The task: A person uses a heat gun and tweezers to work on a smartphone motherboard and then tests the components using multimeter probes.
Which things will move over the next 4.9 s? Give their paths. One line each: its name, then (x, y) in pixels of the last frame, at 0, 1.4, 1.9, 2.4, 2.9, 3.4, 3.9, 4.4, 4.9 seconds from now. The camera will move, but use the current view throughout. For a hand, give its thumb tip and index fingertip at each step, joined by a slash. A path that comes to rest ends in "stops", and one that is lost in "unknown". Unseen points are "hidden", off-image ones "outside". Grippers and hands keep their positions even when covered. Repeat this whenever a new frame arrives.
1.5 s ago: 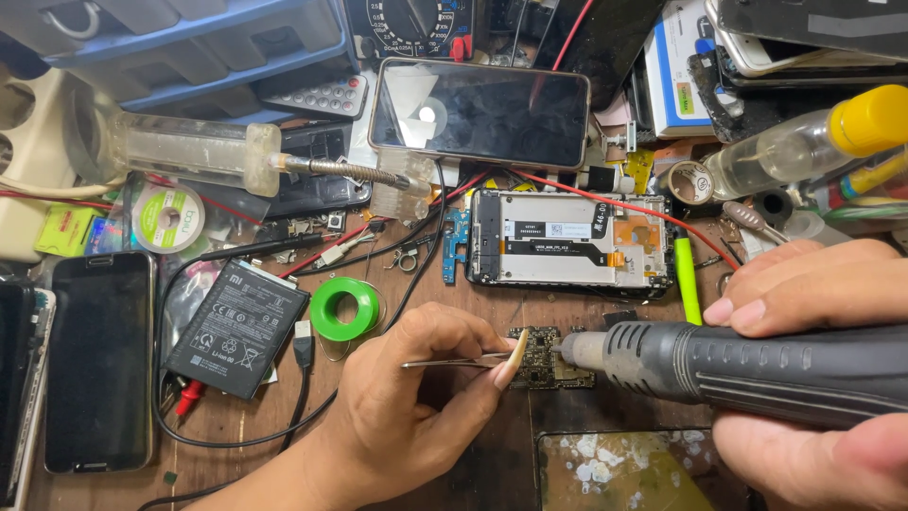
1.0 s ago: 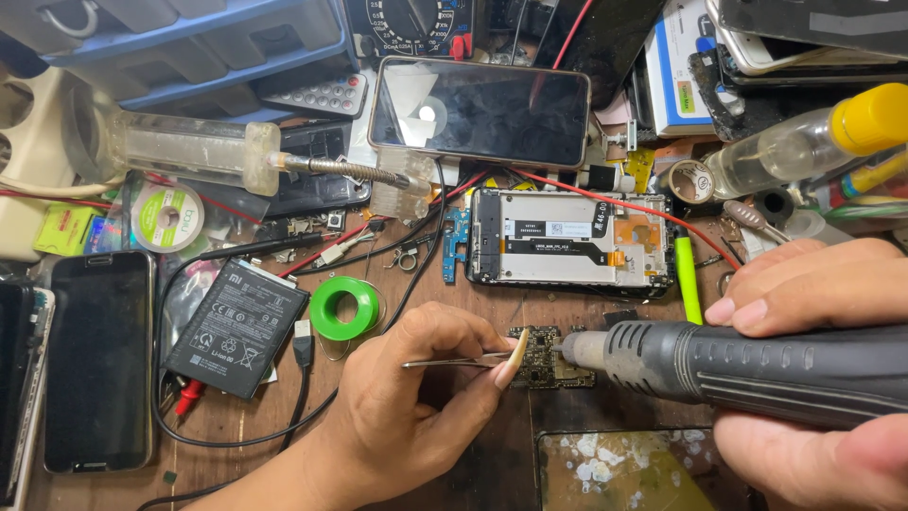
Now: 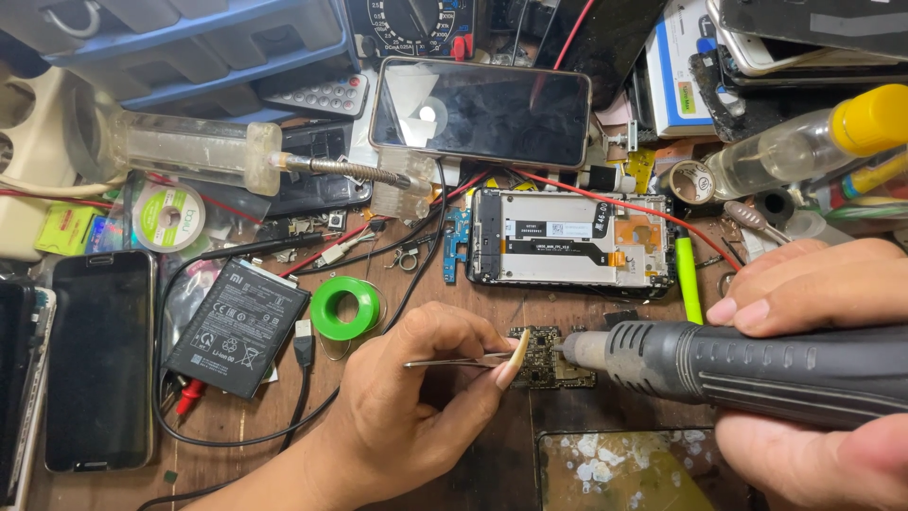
metal tweezers: (460, 362) (457, 363) (458, 364) (429, 356) (439, 361) (443, 367) (446, 368) (439, 357) (438, 357)
left hand: (507, 372)/(479, 354) (505, 372)/(477, 354) (508, 373)/(479, 355) (474, 359)/(432, 348) (478, 365)/(444, 353) (485, 372)/(460, 355) (487, 372)/(461, 353) (479, 363)/(445, 348) (479, 361)/(445, 350)
right hand: (891, 432)/(764, 327) (896, 437)/(765, 328) (889, 429)/(764, 324) (898, 425)/(772, 328) (891, 435)/(778, 330) (841, 416)/(789, 324) (813, 408)/(802, 318) (787, 412)/(809, 319) (755, 411)/(800, 311)

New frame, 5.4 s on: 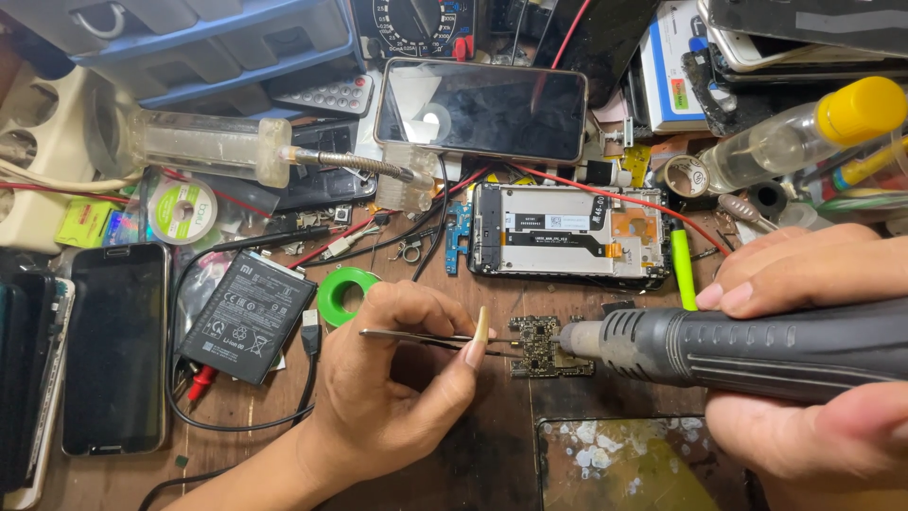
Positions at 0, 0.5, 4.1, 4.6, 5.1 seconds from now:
metal tweezers: (436, 339) (437, 343) (393, 306) (448, 358) (606, 390)
left hand: (477, 345)/(444, 333) (477, 345)/(447, 334) (417, 308)/(424, 290) (460, 346)/(481, 334) (521, 346)/(510, 354)

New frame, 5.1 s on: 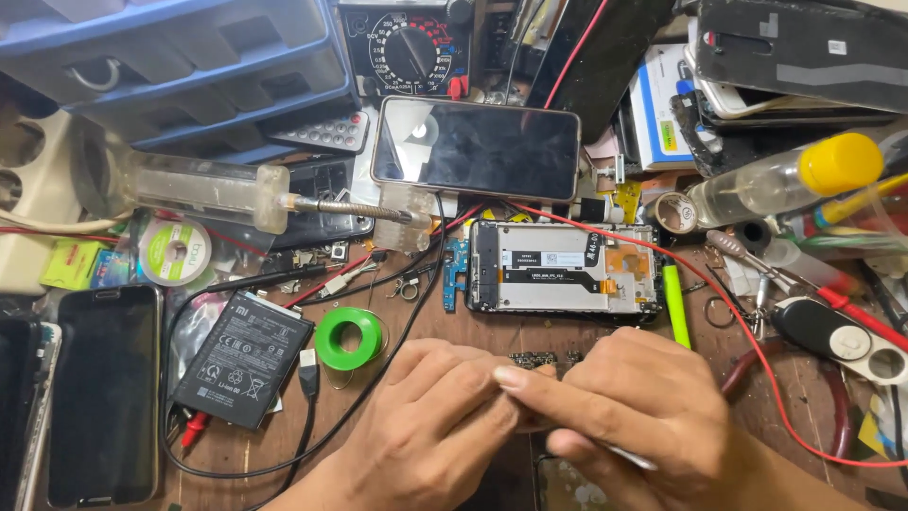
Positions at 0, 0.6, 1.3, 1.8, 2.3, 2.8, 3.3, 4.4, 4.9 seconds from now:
metal tweezers: (613, 449) (698, 359) (687, 329) (676, 367) (665, 370) (662, 367) (671, 364) (668, 361) (691, 356)
left hand: (527, 401)/(515, 405) (460, 364)/(464, 334) (460, 367)/(463, 338) (465, 367)/(465, 338) stops
right hand: (558, 447)/(513, 377) (646, 374)/(662, 358) (648, 340)/(673, 321) (612, 373)/(631, 360) (607, 378)/(622, 362) (604, 373)/(612, 359) (607, 366)/(605, 359) (606, 367)/(611, 355) (626, 355)/(641, 342)

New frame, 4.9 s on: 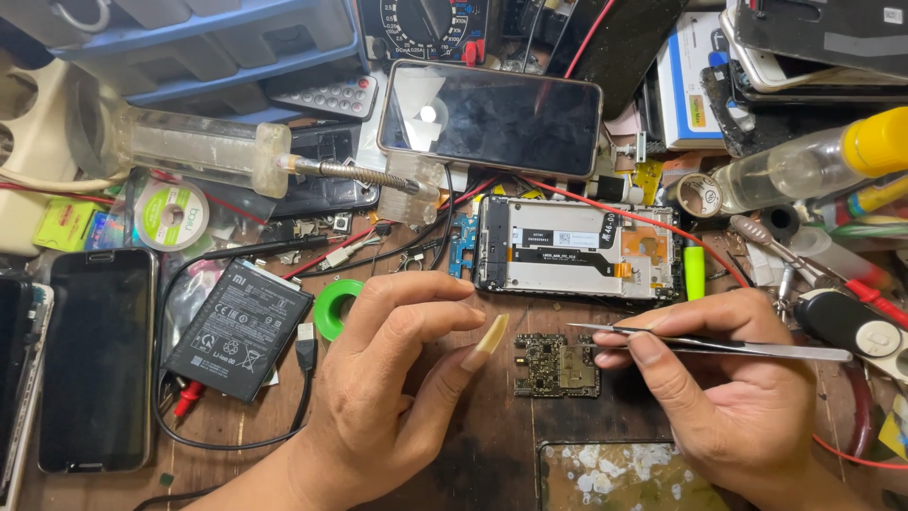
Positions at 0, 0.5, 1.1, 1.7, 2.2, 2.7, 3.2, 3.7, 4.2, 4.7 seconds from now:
metal tweezers: (709, 343) (774, 320) (659, 351) (680, 378) stops
red multimeter probe: (877, 301) (877, 301) (877, 301) (896, 316) (882, 300) (657, 330) (764, 294) (793, 314) (724, 337) (722, 333)
left hand: (470, 347)/(471, 316) (462, 351)/(467, 327) (451, 345)/(447, 324) (455, 343)/(451, 322) (461, 344)/(453, 323) (482, 368)/(478, 333) (454, 357)/(448, 339) (273, 290)/(263, 269) (297, 281)/(284, 229) (297, 276)/(308, 234)
right hand: (638, 340)/(655, 328) (713, 334)/(710, 331) (640, 378)/(708, 407) (901, 325)/outside outside (640, 365)/(633, 332) (712, 296)/(745, 316) (728, 323)/(735, 298) (660, 342)/(683, 323) (665, 339)/(687, 322)

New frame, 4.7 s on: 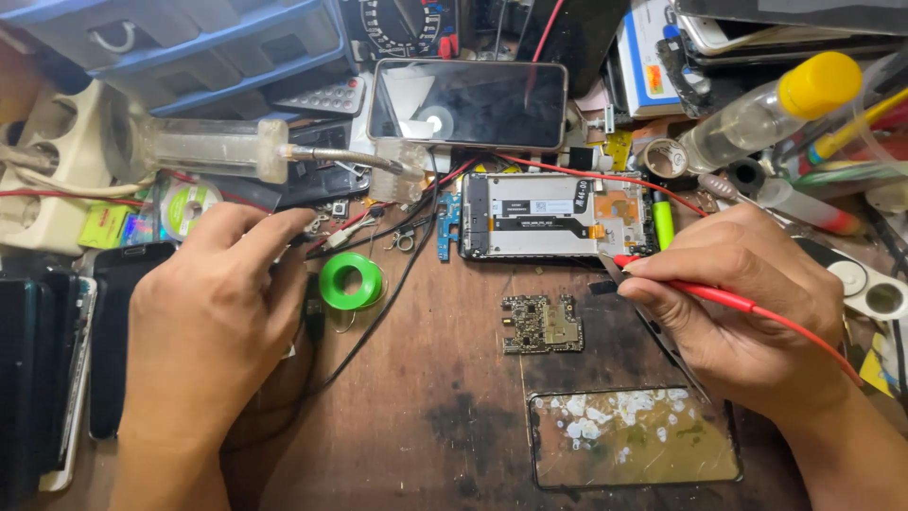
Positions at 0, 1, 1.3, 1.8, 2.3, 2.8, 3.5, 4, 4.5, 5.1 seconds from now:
red multimeter probe: (688, 285) (660, 309) (635, 317) (626, 304) (606, 312) (601, 308) (604, 310) (611, 308) (603, 311) (591, 318)
black multimeter probe: (301, 238) (344, 248) (396, 280) (420, 349) (445, 308) (453, 318) stops
left hand: (300, 257)/(308, 220) (430, 297)/(435, 274) (434, 317)/(364, 270) (465, 313)/(489, 294) (478, 307)/(482, 292) (489, 319)/(480, 312) (486, 323)/(480, 314) (488, 323)/(480, 314) stops
right hand: (624, 287)/(641, 269) (612, 315)/(608, 305) (593, 329)/(578, 315) (590, 310)/(581, 297) (568, 336)/(556, 318) (564, 330)/(552, 319) (563, 327)/(554, 319) (567, 323)/(559, 315) (564, 327)/(555, 320) (556, 330)/(545, 322)

